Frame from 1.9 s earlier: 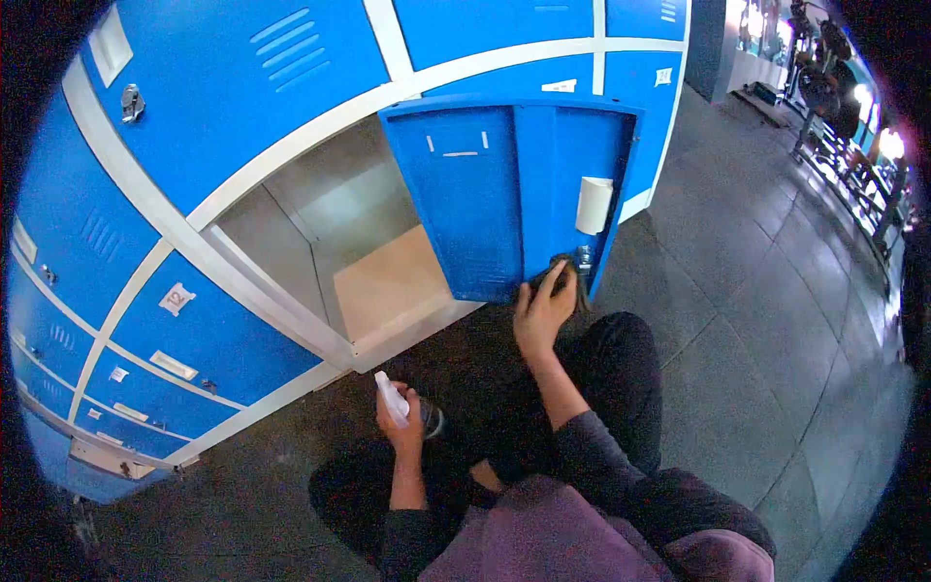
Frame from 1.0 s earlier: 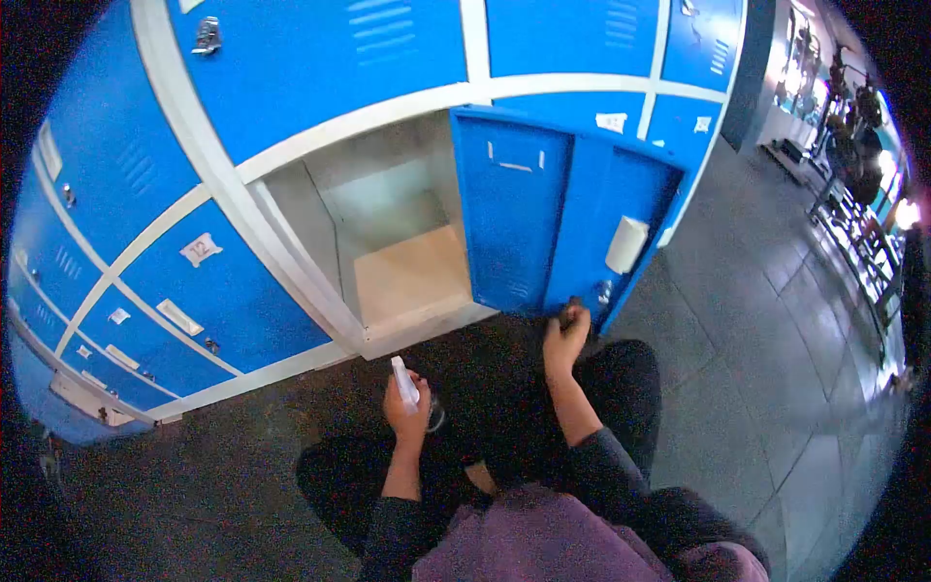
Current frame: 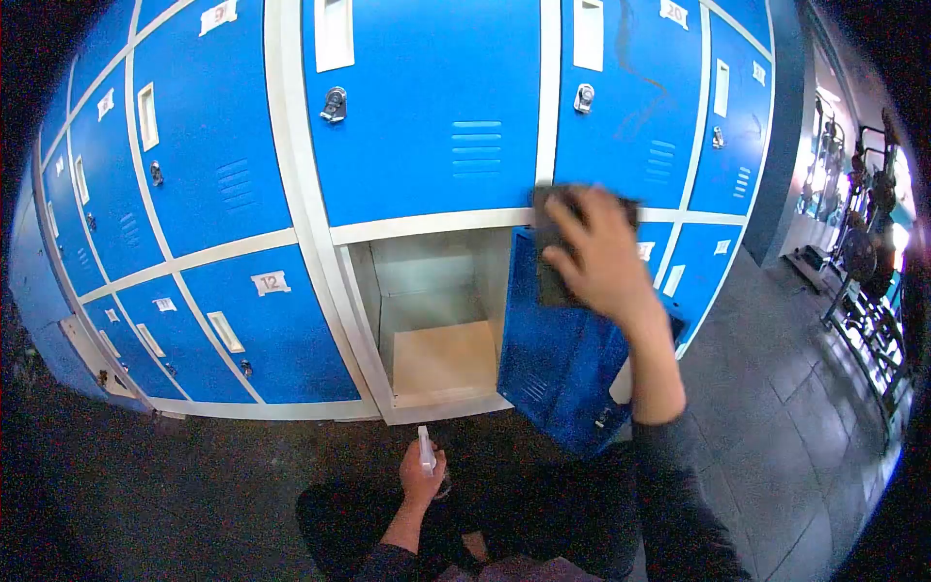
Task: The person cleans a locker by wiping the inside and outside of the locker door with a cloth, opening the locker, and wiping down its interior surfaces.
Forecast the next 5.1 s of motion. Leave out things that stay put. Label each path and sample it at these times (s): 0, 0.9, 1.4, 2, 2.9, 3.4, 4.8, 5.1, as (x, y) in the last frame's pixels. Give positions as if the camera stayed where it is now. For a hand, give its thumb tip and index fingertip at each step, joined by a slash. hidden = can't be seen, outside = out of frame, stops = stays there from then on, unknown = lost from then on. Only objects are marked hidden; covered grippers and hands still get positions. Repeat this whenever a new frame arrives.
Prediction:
dark cleaning cloth: (570, 240) (602, 273) (591, 274) (571, 251) (667, 392) (566, 443) (564, 423) (575, 416)
blue locker door number 22: (575, 342) (575, 342) (575, 342) (575, 342) (583, 340) (544, 356) (435, 316) (435, 316)
left hand: (441, 453)/(431, 447) (443, 451)/(433, 446) (442, 451)/(433, 445) (444, 449)/(434, 443) (443, 452)/(432, 445) (424, 453)/(409, 438) (427, 441)/(400, 414) (438, 432)/(410, 409)
right hand: (556, 247)/(557, 202) (611, 292)/(603, 255) (596, 278)/(594, 253) (531, 236)/(532, 226) (694, 366)/(707, 354) (571, 444)/(606, 413) (585, 409)/(570, 390) (597, 404)/(583, 384)

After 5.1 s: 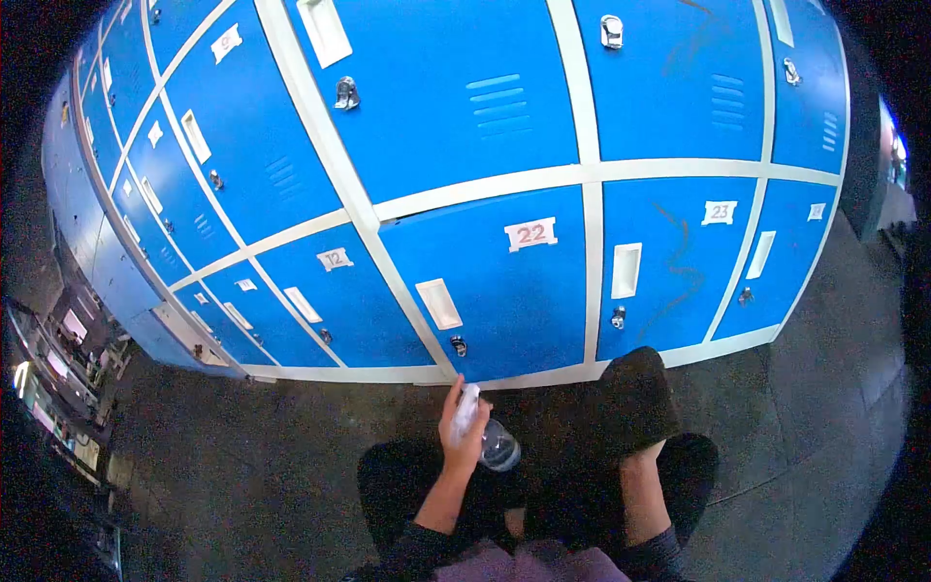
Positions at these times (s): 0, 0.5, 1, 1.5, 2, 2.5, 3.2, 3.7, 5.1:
dark cleaning cloth: (634, 403) (637, 343) (452, 185) (521, 328) (513, 263) (516, 288) (478, 210) (526, 354) (554, 245)
left hand: (485, 405)/(462, 379) (485, 391)/(459, 364) (490, 412)/(471, 391) (493, 416)/(473, 396) (494, 415)/(471, 397) (494, 415)/(475, 398) stops
right hand: (659, 393)/(649, 367) (666, 353)/(640, 320) (418, 210)/(402, 170) (506, 335)/(484, 322) (483, 274)/(473, 245) (492, 311)/(475, 285) (451, 230)/(432, 196) (514, 363)/(487, 352) (524, 256)/(530, 222)

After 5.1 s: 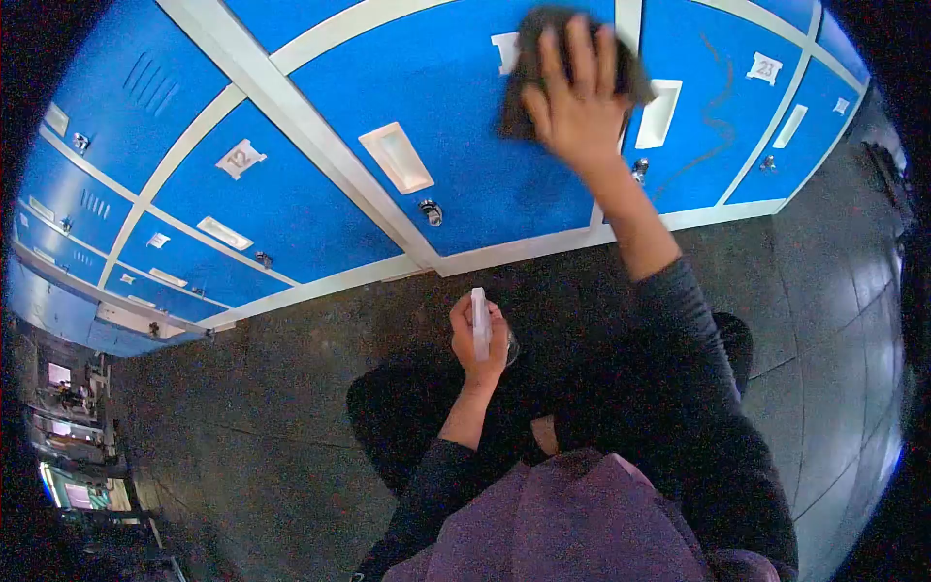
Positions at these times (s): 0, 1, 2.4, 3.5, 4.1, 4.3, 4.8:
dark cleaning cloth: (572, 70) (541, 117) (553, 176) (524, 206) (559, 65) (579, 24) (576, 216)
right hand: (522, 88)/(533, 36) (501, 137)/(488, 92) (527, 197)/(508, 168) (511, 223)/(478, 209) (521, 77)/(538, 22) (538, 21)/outside (550, 233)/(565, 200)

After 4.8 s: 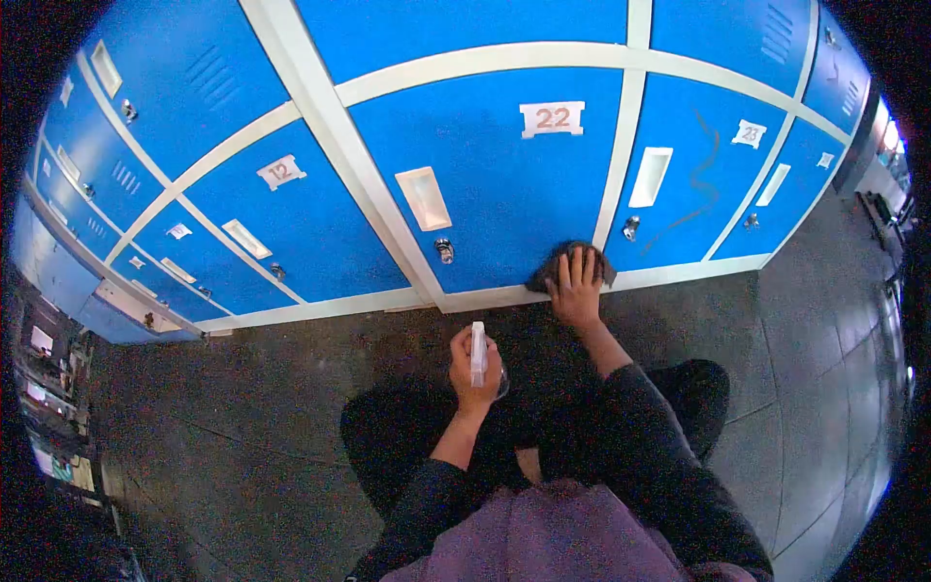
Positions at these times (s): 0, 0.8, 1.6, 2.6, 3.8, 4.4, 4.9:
dark cleaning cloth: (572, 266) (555, 208) (496, 89) (519, 112) (519, 283) (602, 85) (568, 273)
right hand: (547, 280)/(563, 251) (516, 224)/(507, 194) (448, 116)/(433, 66) (480, 134)/(476, 86) (513, 299)/(489, 288) (574, 90)/(589, 44) (563, 290)/(542, 270)

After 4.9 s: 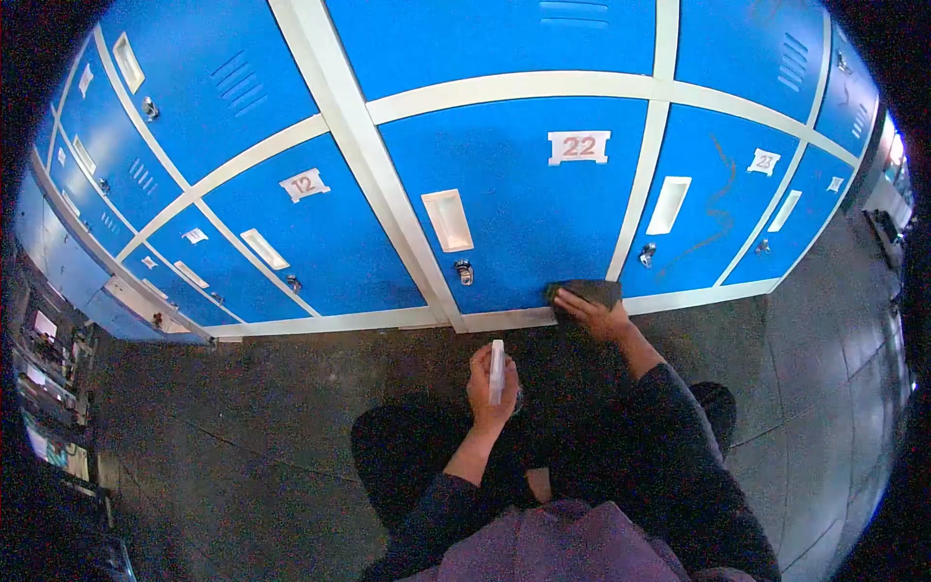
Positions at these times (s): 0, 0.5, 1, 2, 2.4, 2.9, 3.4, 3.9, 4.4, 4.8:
clear spray bottle with white nozzle: (498, 372) (496, 372) (499, 372) (498, 373) (498, 371) (496, 382) (490, 422) (560, 581) outside outside
dark cleaning cloth: (583, 297) (476, 148) (480, 228) (577, 252) (641, 150) (588, 304) (634, 418) (609, 488) (608, 537) (602, 544)
left hand: (510, 364)/(490, 348) (512, 363)/(489, 347) (511, 365)/(490, 348) (512, 365)/(490, 347) (515, 364)/(493, 348) (513, 380)/(488, 363) (506, 420)/(479, 390) (595, 578)/(564, 508) outside outside
right hand: (577, 314)/(557, 294) (455, 182)/(421, 135) (463, 259)/(432, 227) (581, 280)/(548, 261) (616, 159)/(630, 115) (603, 291)/(599, 268) (648, 395)/(623, 371) (608, 472)/(569, 468) (621, 521)/(577, 511) (637, 542)/(597, 526)

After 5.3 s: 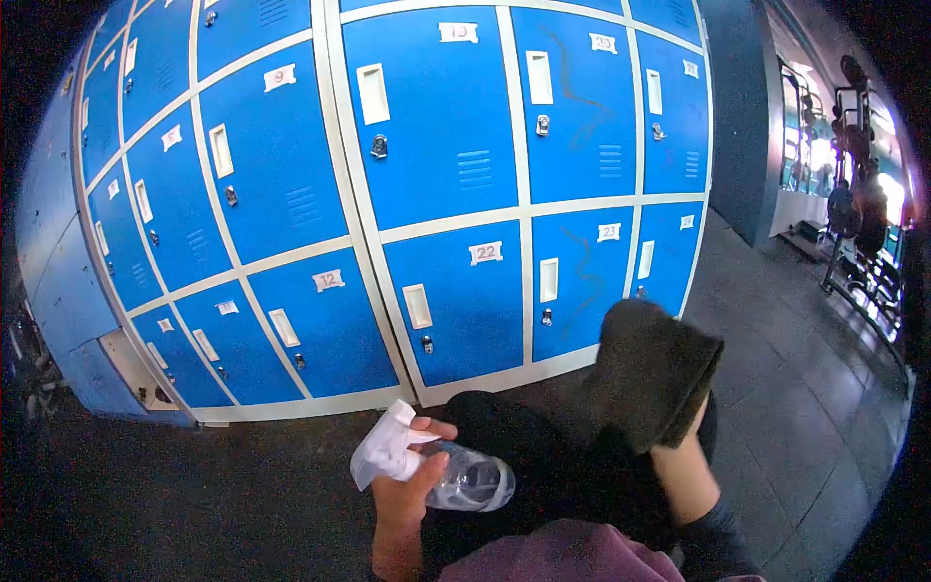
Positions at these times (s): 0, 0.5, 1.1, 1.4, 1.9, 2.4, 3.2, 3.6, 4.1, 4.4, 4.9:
clear spray bottle with white nozzle: (429, 466) (414, 390) (492, 322) (489, 250) (497, 310) (564, 347) (596, 334) (578, 326) (580, 335) (579, 333) (572, 336)
dark cleaning cloth: (652, 372) (627, 237) (548, 273) (550, 224) (557, 309) (593, 330) (640, 302) (632, 316) stops
left hand: (446, 457)/(420, 418) (431, 384)/(421, 358) (507, 337)/(513, 333) (509, 263)/(518, 262) (517, 320)/(513, 304) (579, 349)/(553, 322) (604, 328)/(583, 308) (583, 315)/(559, 306) (591, 327)/(570, 317) (592, 330)/(569, 315) (582, 328)/(558, 315)
right hand: (707, 357)/(672, 325) (658, 207)/(623, 201) (561, 238)/(535, 256) (540, 214)/(505, 238) (549, 285)/(542, 302) (592, 307)/(573, 314) (632, 297)/(633, 291) (625, 316)/(626, 303) (632, 308)/(630, 301) (623, 307)/(628, 298) (631, 306)/(628, 301)

